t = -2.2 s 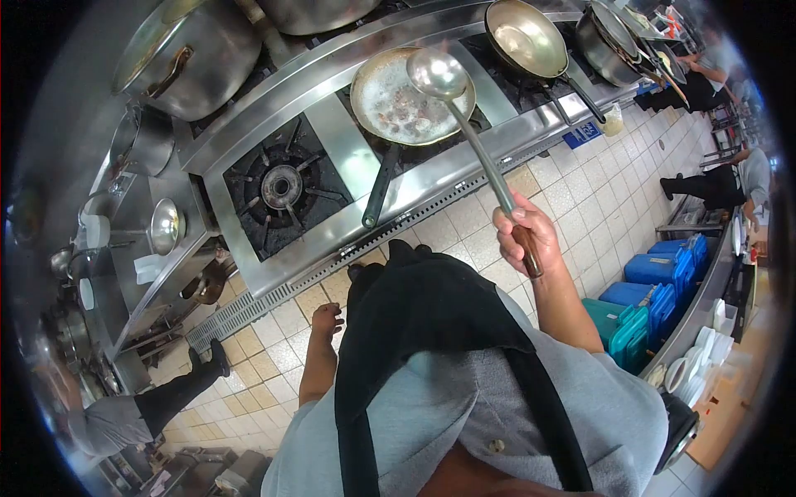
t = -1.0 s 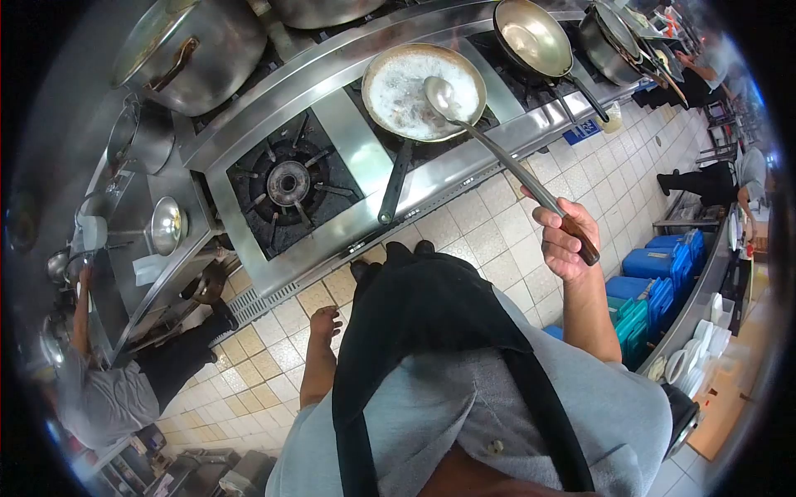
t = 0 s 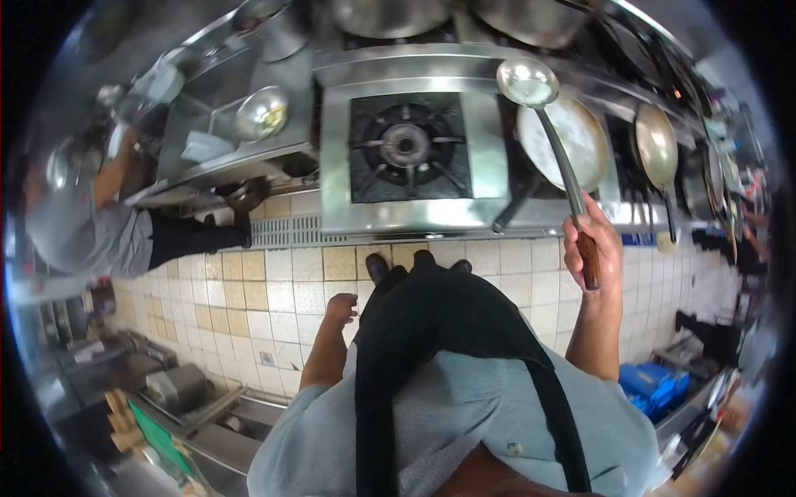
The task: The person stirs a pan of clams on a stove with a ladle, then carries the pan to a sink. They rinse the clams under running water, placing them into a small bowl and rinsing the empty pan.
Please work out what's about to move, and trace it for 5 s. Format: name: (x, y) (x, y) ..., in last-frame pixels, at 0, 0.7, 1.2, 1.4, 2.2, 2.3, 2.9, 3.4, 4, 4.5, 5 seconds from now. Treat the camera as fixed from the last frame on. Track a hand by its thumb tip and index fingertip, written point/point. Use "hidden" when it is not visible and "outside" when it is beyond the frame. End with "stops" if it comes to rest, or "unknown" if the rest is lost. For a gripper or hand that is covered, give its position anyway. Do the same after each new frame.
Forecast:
steel ladle with wooden handle: (558, 153) (237, 119) (417, 117) (558, 203) (592, 242) (586, 234) (571, 187) (313, 117) (300, 126) (597, 232) (646, 283)
left hand: (352, 296)/(355, 296) (293, 317)/(297, 317) (302, 293)/(307, 288) (306, 265)/(309, 265) (390, 302)/(390, 302) (384, 304)/(384, 304) (352, 301)/(353, 302) (313, 292)/(315, 295) (324, 316)/(327, 313) (401, 262)/(405, 259) (517, 255)/(514, 252)
right hand: (586, 218)/(573, 189) (266, 175)/(268, 137) (414, 224)/(440, 175) (514, 274)/(550, 246) (591, 309)/(594, 276) (586, 300)/(588, 267) (577, 242)/(573, 212) (340, 173)/(346, 133) (336, 205)/(336, 154) (561, 305)/(589, 272) (615, 361)/(635, 326)

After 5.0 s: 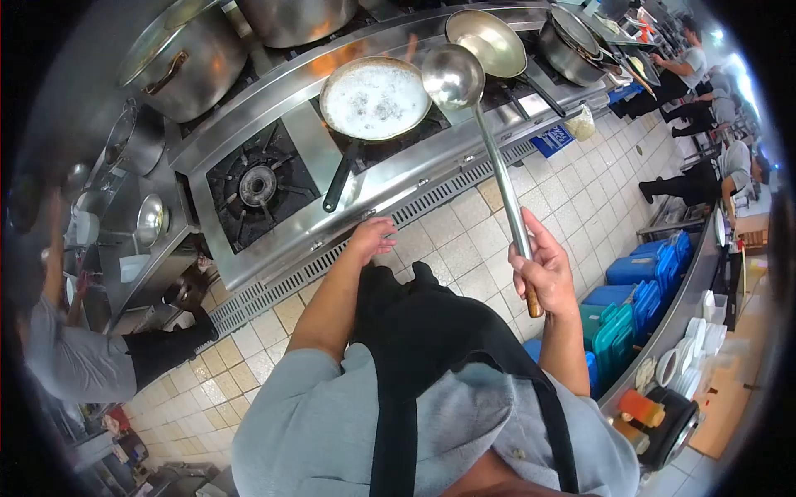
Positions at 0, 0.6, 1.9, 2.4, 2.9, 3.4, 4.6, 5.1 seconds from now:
steel ladle with wooden handle: (498, 162) (468, 114) (448, 111) (459, 78) (466, 123) (458, 136) (466, 103) (427, 116)
left hand: (390, 222)/(391, 221) (428, 183)/(425, 192) (361, 251)/(364, 251) (329, 181)/(337, 186) (376, 187)/(385, 191) (379, 187)/(386, 190) (388, 187)/(395, 191) (359, 217)/(371, 221)
right hand: (518, 263)/(523, 213) (516, 197)/(508, 152) (494, 139)/(469, 123) (513, 169)/(504, 127) (523, 167)/(501, 151) (514, 166)/(488, 163) (504, 162)/(495, 127) (458, 158)/(451, 134)

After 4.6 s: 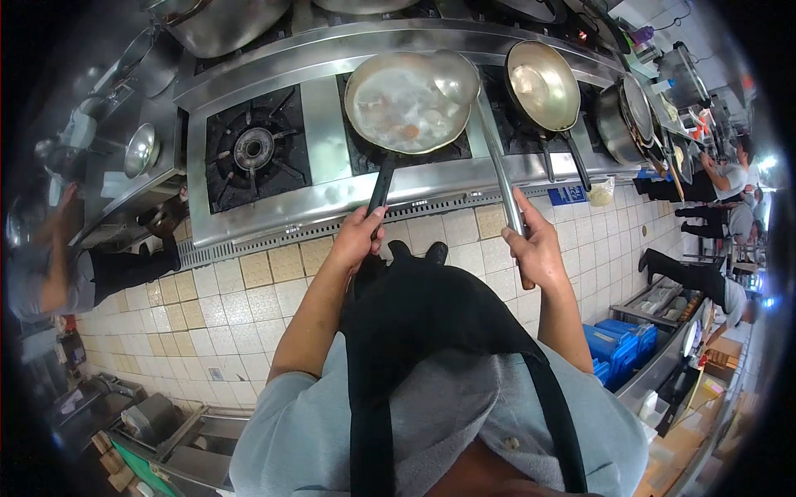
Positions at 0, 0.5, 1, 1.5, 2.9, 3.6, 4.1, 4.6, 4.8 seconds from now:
steel ladle with wooden handle: (496, 155) (450, 149) (461, 146) (476, 133) (423, 136) (413, 148) (429, 141) (457, 141) (479, 146)
wire mesh skimmer: hidden hidden hidden hidden hidden (111, 79) (62, 127) (46, 139) (82, 102)
left hand: (381, 209)/(387, 213) (343, 223)/(354, 228) (310, 307)/(313, 316) (315, 283)/(315, 286) (91, 116)/(102, 116) (94, 93)/(98, 90) (55, 166)/(60, 155) (129, 216)/(116, 184) (178, 217)/(168, 188)
right hand: (507, 234)/(515, 193) (463, 209)/(467, 176) (476, 229)/(481, 188) (491, 222)/(499, 182) (431, 221)/(444, 182) (411, 230)/(430, 193) (424, 213)/(446, 183) (464, 228)/(476, 186) (492, 230)/(501, 188)

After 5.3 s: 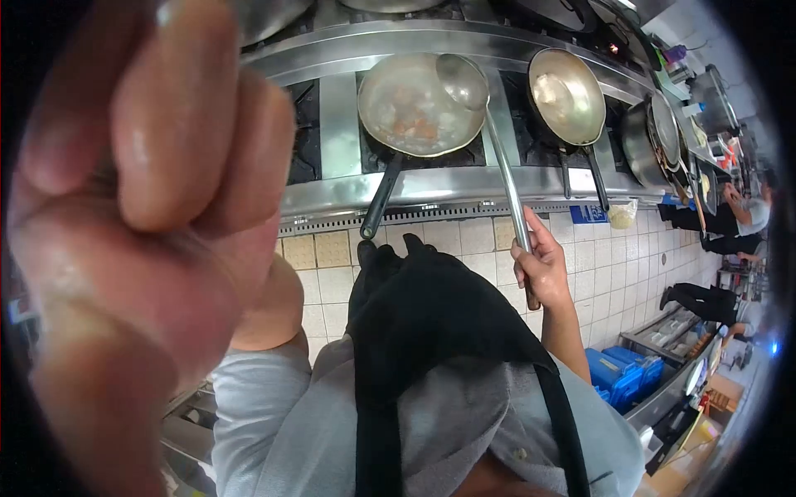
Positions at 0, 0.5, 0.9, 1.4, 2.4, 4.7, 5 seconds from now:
steel ladle with wooden handle: (504, 165) (473, 153) (476, 147) (518, 157) (534, 275) (455, 162) (470, 161)
right hand: (517, 253)/(524, 213) (485, 231)/(490, 193) (484, 251)/(498, 203) (579, 420)/(597, 338) outside/(569, 488) (458, 226)/(472, 195) (467, 224)/(483, 192)

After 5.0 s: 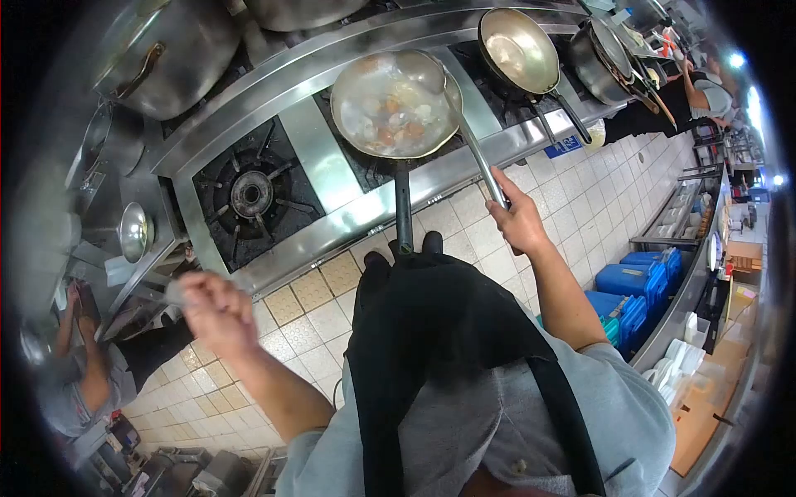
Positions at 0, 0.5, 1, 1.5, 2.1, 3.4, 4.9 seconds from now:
steel ladle with wooden handle: (473, 145) (454, 149) (471, 139) (454, 140) (511, 140) (594, 99) (547, 104)
wire mesh skimmer: hidden (277, 150) (266, 147) (275, 142) (292, 115) (519, 69) (519, 69)
left hand: (185, 291)/(200, 277) (293, 263)/(307, 267) (291, 258)/(304, 262) (298, 260)/(308, 262) (309, 235)/(319, 231) (504, 156)/(480, 138) (375, 307)/(376, 307)
right hand: (492, 205)/(494, 170) (489, 190)/(476, 170) (490, 207)/(494, 170) (481, 189)/(474, 166) (550, 185)/(532, 164) (600, 157)/(604, 130) (591, 144)/(567, 126)

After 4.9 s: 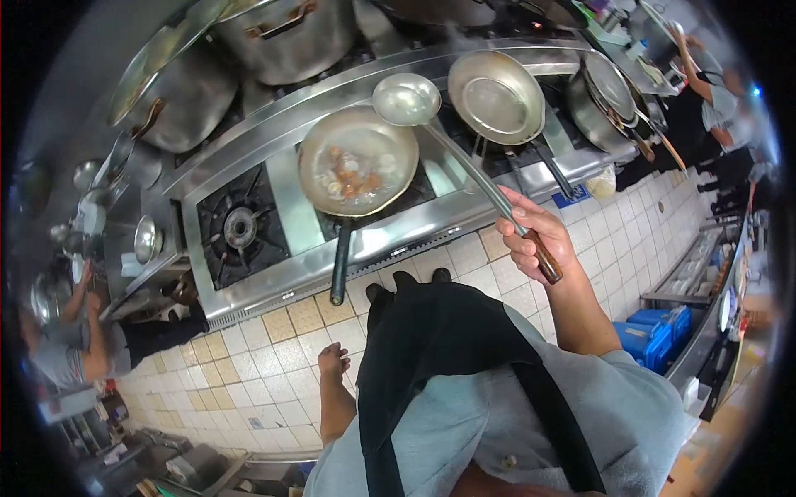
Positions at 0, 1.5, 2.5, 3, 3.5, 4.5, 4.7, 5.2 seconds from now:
steel ladle with wooden handle: (470, 165) (407, 183) (537, 154) (476, 159) (418, 187) (552, 151) (571, 143) (598, 142)
wire mesh skimmer: (490, 118) (490, 118) (490, 118) (490, 118) (490, 118) (490, 118) (494, 118) (489, 74)
left hand: (335, 343)/(339, 343) (333, 349)/(334, 348) (340, 335)/(342, 336) (348, 336)/(350, 337) (343, 352)/(345, 352) (420, 219)/(422, 216) (471, 164)/(473, 171) (475, 154)/(481, 146)
right hand: (520, 209)/(498, 188) (439, 241)/(438, 208) (539, 208)/(545, 181) (504, 229)/(503, 191) (448, 235)/(445, 207) (555, 204)/(561, 179) (570, 206)/(578, 178) (593, 215)/(603, 185)

